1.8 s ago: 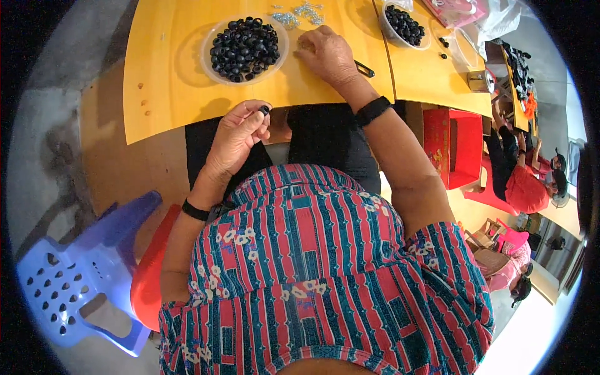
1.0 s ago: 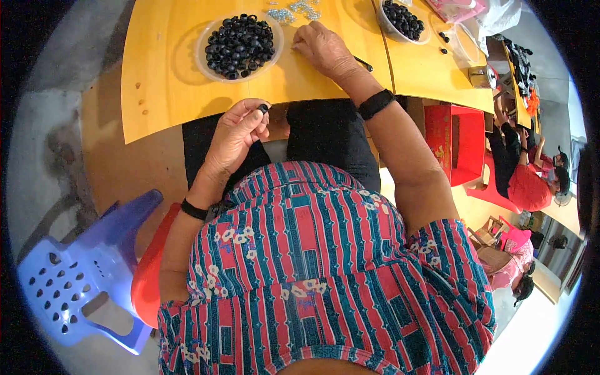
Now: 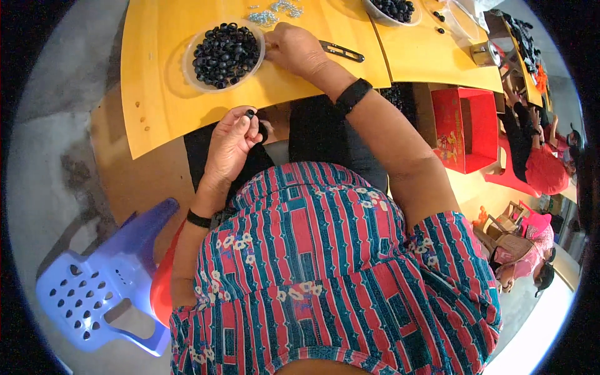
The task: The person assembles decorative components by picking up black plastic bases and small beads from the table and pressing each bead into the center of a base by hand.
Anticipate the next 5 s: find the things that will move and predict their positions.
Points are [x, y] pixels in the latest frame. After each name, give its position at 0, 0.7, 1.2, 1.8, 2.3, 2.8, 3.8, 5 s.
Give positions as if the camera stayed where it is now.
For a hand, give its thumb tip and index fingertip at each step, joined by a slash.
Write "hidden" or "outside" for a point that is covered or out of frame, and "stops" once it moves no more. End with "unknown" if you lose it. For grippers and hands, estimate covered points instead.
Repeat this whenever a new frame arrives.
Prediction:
black plastic base: [249, 113] [250, 110] [258, 100] [255, 90] [258, 95] [258, 93] [262, 118] [278, 123]
small silver bead: hidden [279, 52] [291, 54] [302, 55] [261, 93] [260, 92] [262, 117] [278, 121]
left hand: [242, 119]/[251, 110] [244, 116]/[252, 107] [251, 106]/[258, 97] [248, 97]/[257, 87] [253, 103]/[257, 91] [252, 103]/[260, 92] [256, 124]/[265, 116] [273, 128]/[280, 120]
right hand: [264, 53]/[262, 41] [284, 48]/[286, 43] [291, 55]/[296, 46] [296, 39]/[299, 40] [264, 90]/[265, 90] [270, 90]/[263, 78] [275, 109]/[263, 98] [294, 71]/[281, 69]

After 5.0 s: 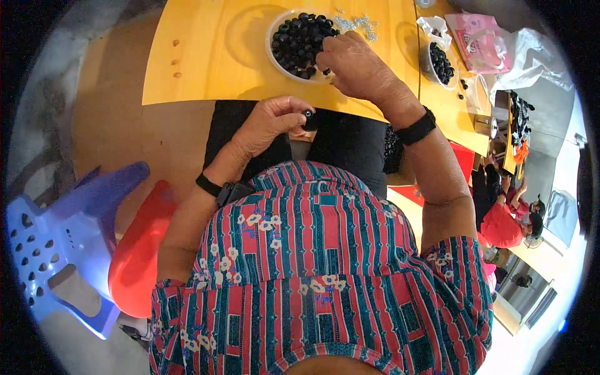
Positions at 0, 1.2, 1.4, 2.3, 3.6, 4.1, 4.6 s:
black plastic base: [307, 114] [292, 91] [289, 91] [300, 86] [304, 91] stops
small silver bead: [308, 113] [293, 90] [290, 90] [300, 86] [306, 91] hidden hidden
small black plastic insert: [326, 71] [326, 76] [317, 90] [322, 89] [321, 92] stops
left hand: [302, 118]/[309, 113] [284, 98]/[292, 89] [280, 97]/[289, 88] [289, 91]/[300, 83] [299, 96]/[304, 88] stops
right hand: [337, 74]/[328, 67] [326, 83]/[322, 73] [317, 98]/[316, 85] [323, 94]/[323, 88] [324, 98]/[323, 91] stops

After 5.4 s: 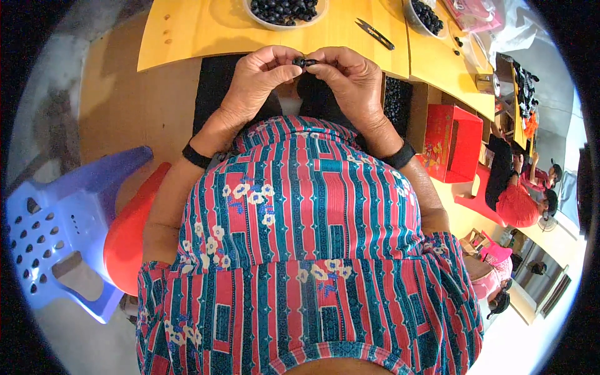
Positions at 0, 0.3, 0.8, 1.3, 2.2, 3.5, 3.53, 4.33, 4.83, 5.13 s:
black plastic base: [299, 62] [300, 62] [300, 63] [300, 63] [298, 56] [301, 67] [301, 67] [304, 76] [303, 68] [303, 57]
small black plastic insert: [310, 62] [311, 63] [310, 63] [309, 63] [305, 58] [305, 68] [305, 68] [307, 79] [306, 72] [307, 62]
left hand: [297, 72]/[298, 60] [297, 71]/[299, 59] [297, 71]/[299, 60] [298, 71]/[297, 62] [288, 57]/[295, 51] [290, 62]/[299, 54] [291, 62]/[299, 54] [297, 71]/[304, 55] [292, 60]/[302, 51] [291, 55]/[301, 43]
right hand: [313, 68]/[314, 61] [313, 69]/[314, 62] [313, 69]/[315, 61] [313, 69]/[317, 63] [308, 63]/[312, 59] [309, 70]/[309, 63] [309, 70]/[308, 63] [308, 83]/[294, 69] [307, 75]/[301, 66] [310, 66]/[311, 56]

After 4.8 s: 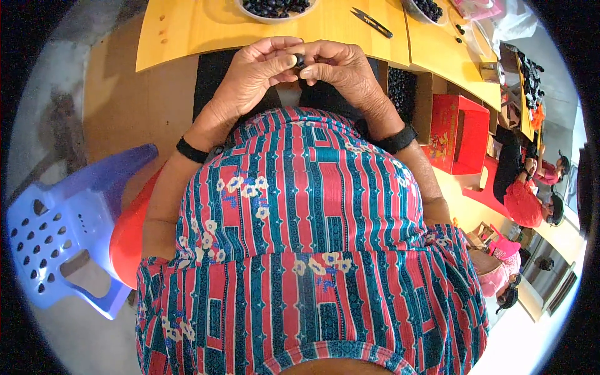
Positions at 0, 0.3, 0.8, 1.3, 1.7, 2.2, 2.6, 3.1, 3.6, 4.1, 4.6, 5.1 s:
black plastic base: [299, 62] [298, 52] [296, 48] [296, 57] [300, 72] [297, 67] [296, 70] [298, 69] [297, 72] [300, 61] [310, 54] [307, 57]
small black plastic insert: [302, 67] [303, 56] [302, 52] [300, 62] [301, 77] [299, 71] [298, 75] [300, 74] [298, 77] [301, 63] [310, 56] [307, 58]
left hand: [287, 55]/[297, 45] [286, 50]/[295, 37] [285, 47]/[291, 36] [286, 52]/[292, 38] [294, 66]/[298, 45] [289, 60]/[296, 46] [289, 61]/[298, 47] [290, 61]/[299, 50] [292, 66]/[300, 57] [295, 67]/[303, 50] [310, 74]/[310, 41] [317, 73]/[314, 47]
right hand: [303, 69]/[297, 60] [306, 60]/[306, 50] [305, 57]/[308, 51] [305, 66]/[301, 54] [304, 81]/[292, 64] [301, 74]/[290, 59] [300, 76]/[291, 66] [303, 76]/[293, 64] [299, 79]/[291, 71] [304, 70]/[299, 61] [311, 63]/[309, 54] [309, 64]/[305, 54]

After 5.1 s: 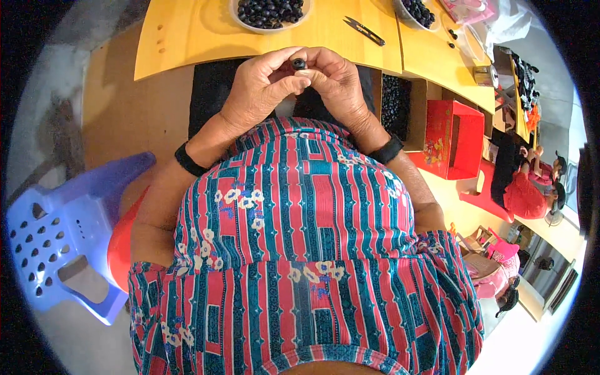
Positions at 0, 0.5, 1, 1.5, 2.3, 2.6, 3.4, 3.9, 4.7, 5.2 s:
black plastic base: [299, 65] [310, 58] [427, 16] hidden hidden hidden hidden hidden hidden hidden
small black plastic insert: [299, 66] [310, 59] [427, 16] hidden hidden hidden hidden hidden hidden hidden
black plastic base: hidden hidden hidden hidden hidden hidden [286, 20] [273, 77] [275, 86] [275, 86]
left hand: [308, 81]/[306, 55] [307, 79]/[305, 48] [277, 92]/[283, 76] [278, 90]/[285, 79] [285, 93]/[295, 80] [286, 95]/[293, 80] [278, 80]/[290, 72] [269, 79]/[281, 75] [272, 88]/[280, 84] [272, 88]/[280, 84]
right hand: [301, 72]/[296, 62] [312, 63]/[310, 56] [421, 16]/[427, 18] [315, 16]/[311, 8] [298, 32]/[293, 30] [297, 34]/[293, 31] [293, 33]/[292, 23] [311, 58]/[311, 50] [317, 8]/[314, 3] [316, 5]/[316, 4]

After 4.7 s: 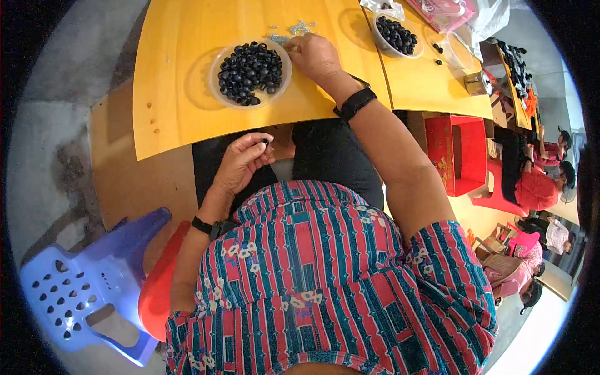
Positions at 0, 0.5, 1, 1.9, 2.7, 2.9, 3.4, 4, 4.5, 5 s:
small silver bead: hidden hidden [305, 42] [302, 63] [310, 71] [309, 71] [309, 69] [276, 129] [269, 136] [270, 140]
left hand: [263, 145]/[270, 138] [263, 144]/[270, 138] [262, 143]/[270, 137] [258, 144]/[266, 137] [258, 145]/[265, 138] [257, 146]/[264, 139] [255, 148]/[263, 139] [257, 144]/[263, 128] [269, 146]/[266, 132] [267, 145]/[271, 132]
right hand: [293, 53]/[290, 46] [292, 49]/[292, 47] [306, 46]/[305, 48] [308, 65]/[308, 53] [308, 71]/[310, 62] [310, 71]/[310, 62] [311, 71]/[311, 60] [282, 129]/[283, 115] [273, 135]/[273, 126] [275, 142]/[272, 132]

